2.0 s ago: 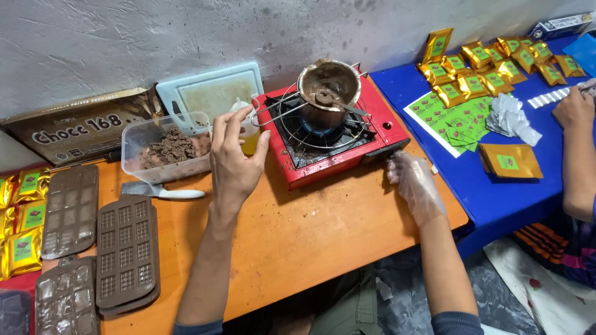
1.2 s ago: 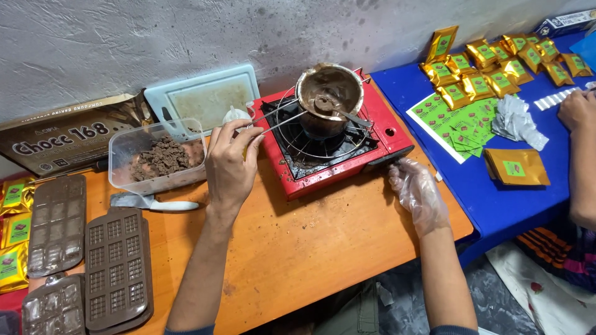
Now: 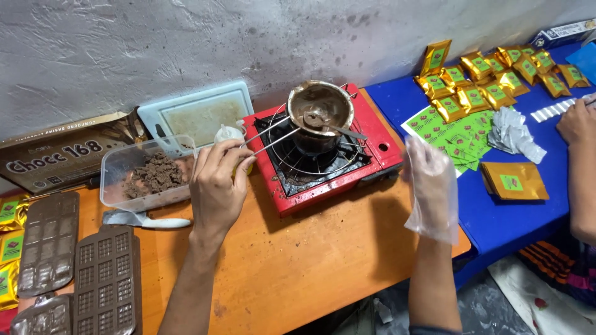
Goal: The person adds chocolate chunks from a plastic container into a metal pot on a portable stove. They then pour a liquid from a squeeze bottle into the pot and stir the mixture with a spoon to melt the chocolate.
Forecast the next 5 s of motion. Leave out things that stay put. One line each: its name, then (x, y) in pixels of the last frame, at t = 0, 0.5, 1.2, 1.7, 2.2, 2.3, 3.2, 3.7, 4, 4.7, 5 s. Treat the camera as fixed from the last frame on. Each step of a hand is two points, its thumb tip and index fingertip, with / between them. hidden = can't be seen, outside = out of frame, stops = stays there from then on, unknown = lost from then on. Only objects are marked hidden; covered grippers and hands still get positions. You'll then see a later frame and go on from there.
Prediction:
metal spoon: (339, 129) (339, 129) (339, 129) (338, 103) (355, 93) (353, 97) (352, 112) (346, 81) (258, 152) (232, 260) (239, 262)
clear plastic container of chocolate chunks: (149, 174) (149, 174) (149, 174) (149, 174) (149, 174) (149, 174) (149, 174) (158, 175) (118, 184) (190, 282) (194, 281)
left hand: (252, 156)/(248, 156) (256, 159)/(253, 157) (253, 154)/(249, 145) (257, 151)/(256, 154) (257, 155)/(256, 155) (258, 155)/(255, 155) (100, 171)/(62, 182) (106, 180)/(105, 189) (45, 197)/(59, 202) (147, 296)/(126, 276) (159, 303)/(132, 288)
right hand: (404, 142)/(397, 168) (355, 80)/(346, 72) (363, 84)/(368, 88) (343, 90)/(344, 86) (368, 81)/(361, 85) (363, 85)/(356, 88) (350, 110)/(351, 110) (357, 114)/(351, 91) (270, 181)/(256, 163) (263, 265)/(229, 269) (265, 279)/(239, 266)

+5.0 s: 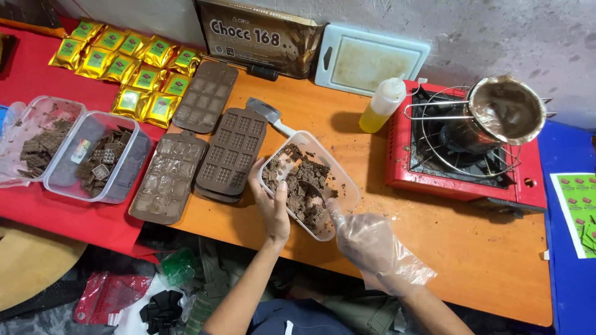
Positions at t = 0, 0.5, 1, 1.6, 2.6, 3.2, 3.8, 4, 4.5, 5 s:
metal spoon: (322, 197) (331, 215) (391, 208) (555, 145) (521, 120) (526, 110) (557, 122) (432, 188) (358, 191) (368, 192)
clear plastic container of chocolate chunks: (309, 185) (322, 187) (377, 183) (419, 190) (360, 173) (367, 178) (373, 178) (369, 181) (367, 181) (389, 177)
left hand: (282, 184)/(264, 161) (296, 177)/(274, 158) (352, 161)/(320, 146) (385, 169)/(370, 154) (330, 152)/(315, 143) (343, 151)/(321, 142) (340, 165)/(340, 148) (335, 169)/(330, 149) (324, 176)/(322, 161) (347, 180)/(328, 158)
right hand: (344, 223)/(331, 199) (338, 231)/(330, 228) (397, 220)/(382, 212) (583, 168)/outside (541, 124)/(548, 158) (541, 122)/(544, 144) (580, 142)/(574, 128) (460, 214)/(453, 197) (391, 220)/(374, 197) (384, 213)/(369, 197)

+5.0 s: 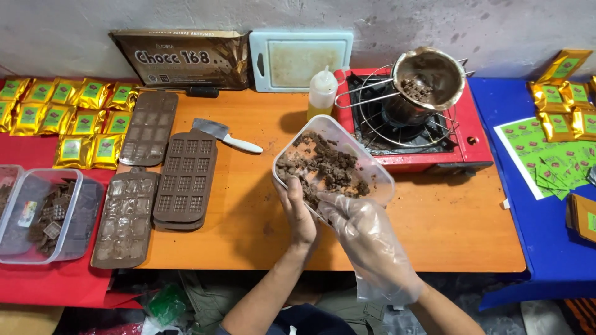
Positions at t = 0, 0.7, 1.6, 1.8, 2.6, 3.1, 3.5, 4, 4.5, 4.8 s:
metal spoon: (313, 190) (351, 170) (451, 81) (445, 79) (464, 79) (337, 153) (346, 180) (322, 200) (333, 187) (355, 179)
clear plastic container of chocolate chunks: (332, 169) (348, 170) (358, 167) (345, 174) (343, 174) (338, 179) (339, 177) (337, 173) (359, 167) (374, 165)
left hand: (292, 183)/(275, 164) (315, 172)/(286, 158) (323, 170)/(311, 150) (311, 177)/(301, 161) (308, 179)/(287, 161) (312, 171)/(297, 155) (292, 188)/(310, 164) (286, 195)/(299, 173) (333, 190)/(305, 160) (343, 181)/(318, 155)
right hand: (324, 207)/(313, 195) (362, 172)/(350, 175) (466, 93)/(461, 93) (469, 88)/(467, 108) (485, 91)/(476, 82) (375, 180)/(364, 174) (381, 203)/(364, 189) (338, 224)/(333, 216) (345, 196)/(329, 190) (375, 187)/(355, 178)

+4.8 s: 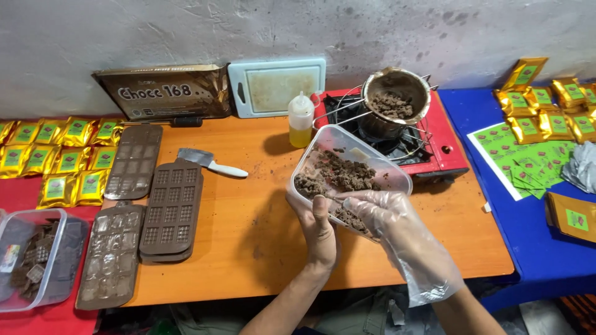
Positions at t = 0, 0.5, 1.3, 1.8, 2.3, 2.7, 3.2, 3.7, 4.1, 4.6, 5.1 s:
metal spoon: (331, 196) (396, 141) (412, 98) (378, 159) (294, 245) (294, 219) (265, 152) (265, 144) stops
clear plastic container of chocolate chunks: (349, 181) (362, 179) (337, 205) (291, 230) (256, 233) (264, 205) (244, 140) (235, 130) stops
squeeze bottle of yellow liquid: (300, 121) (300, 121) (300, 121) (300, 121) (300, 121) (300, 121) (300, 121) (300, 121) (299, 117) (289, 147) (284, 210)
left hand: (319, 199)/(297, 176) (322, 168)/(292, 168) (298, 208)/(304, 190) (247, 238)/(265, 216) (212, 253)/(230, 224) (209, 219)/(220, 203) (228, 237)/(219, 207) (240, 231)/(236, 208) (242, 231)/(238, 207) (245, 230)/(239, 209) (302, 217)/(281, 187)
right hand: (349, 203)/(331, 196) (422, 149)/(410, 150) (428, 95)/(435, 122) (402, 171)/(392, 165) (292, 256)/(313, 221) (287, 230)/(287, 219) (262, 161)/(262, 148) (277, 143)/(292, 130) (280, 124)/(317, 107) (285, 150)/(299, 140) (289, 219)/(305, 194)

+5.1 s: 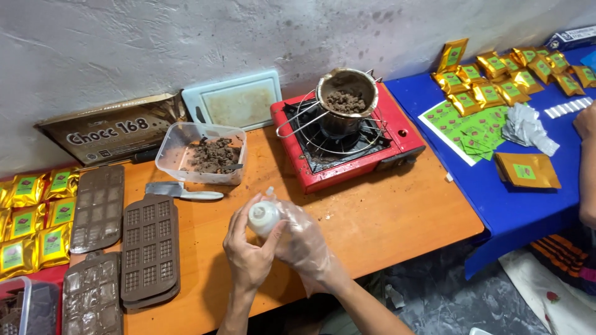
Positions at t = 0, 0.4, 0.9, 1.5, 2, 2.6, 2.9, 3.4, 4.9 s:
squeeze bottle of yellow liquid: (265, 220) (337, 192) (444, 93) (418, 61) (424, 60) (428, 58) (429, 56) (436, 59) (275, 181)
left hand: (284, 222)/(258, 197) (371, 202)/(315, 150) (392, 200)/(384, 186) (402, 253)/(396, 261) (399, 251)/(390, 258) (397, 251)/(389, 259) (398, 250)/(388, 259) (399, 251)/(386, 263) (321, 330)/outside
right hand: (272, 227)/(283, 199) (376, 197)/(328, 180) (437, 98)/(479, 77) (424, 43)/(427, 42) (425, 44)/(441, 50) (432, 40)/(441, 41) (433, 38)/(441, 41) (466, 41)/(449, 20) (290, 213)/(292, 218)

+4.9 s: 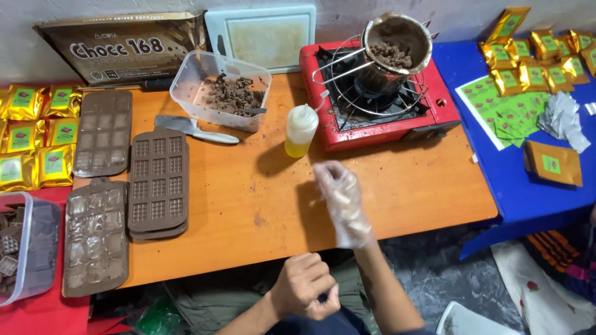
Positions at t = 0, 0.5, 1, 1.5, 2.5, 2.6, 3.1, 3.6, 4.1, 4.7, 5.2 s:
metal spoon: (254, 111) (254, 111) (254, 111) hidden hidden hidden hidden hidden (250, 96) (435, 29) (430, 32)
squeeze bottle of yellow liquid: (300, 131) (300, 131) (300, 131) (299, 124) (281, 96) stops
left hand: (334, 282)/(322, 289) (403, 274)/(387, 283) (419, 147)/(398, 155) (314, 141)/(304, 86) (300, 109)/(269, 44) (301, 95)/(281, 43) (280, 53)/(283, 47) (148, 37)/(149, 48) (134, 41)/(146, 75) (321, 75)/(314, 69) (296, 117)/(264, 67)
right hand: (314, 166)/(313, 171) (325, 171)/(328, 174) (448, 44)/(443, 18) (453, 3)/(448, 1) (455, 19)/(452, 21) (452, 17)/(450, 21) (448, 22)/(440, 27) (268, 121)/(247, 105) (268, 99)/(256, 114) (477, 3)/(481, 5) (467, 14)/(462, 7)

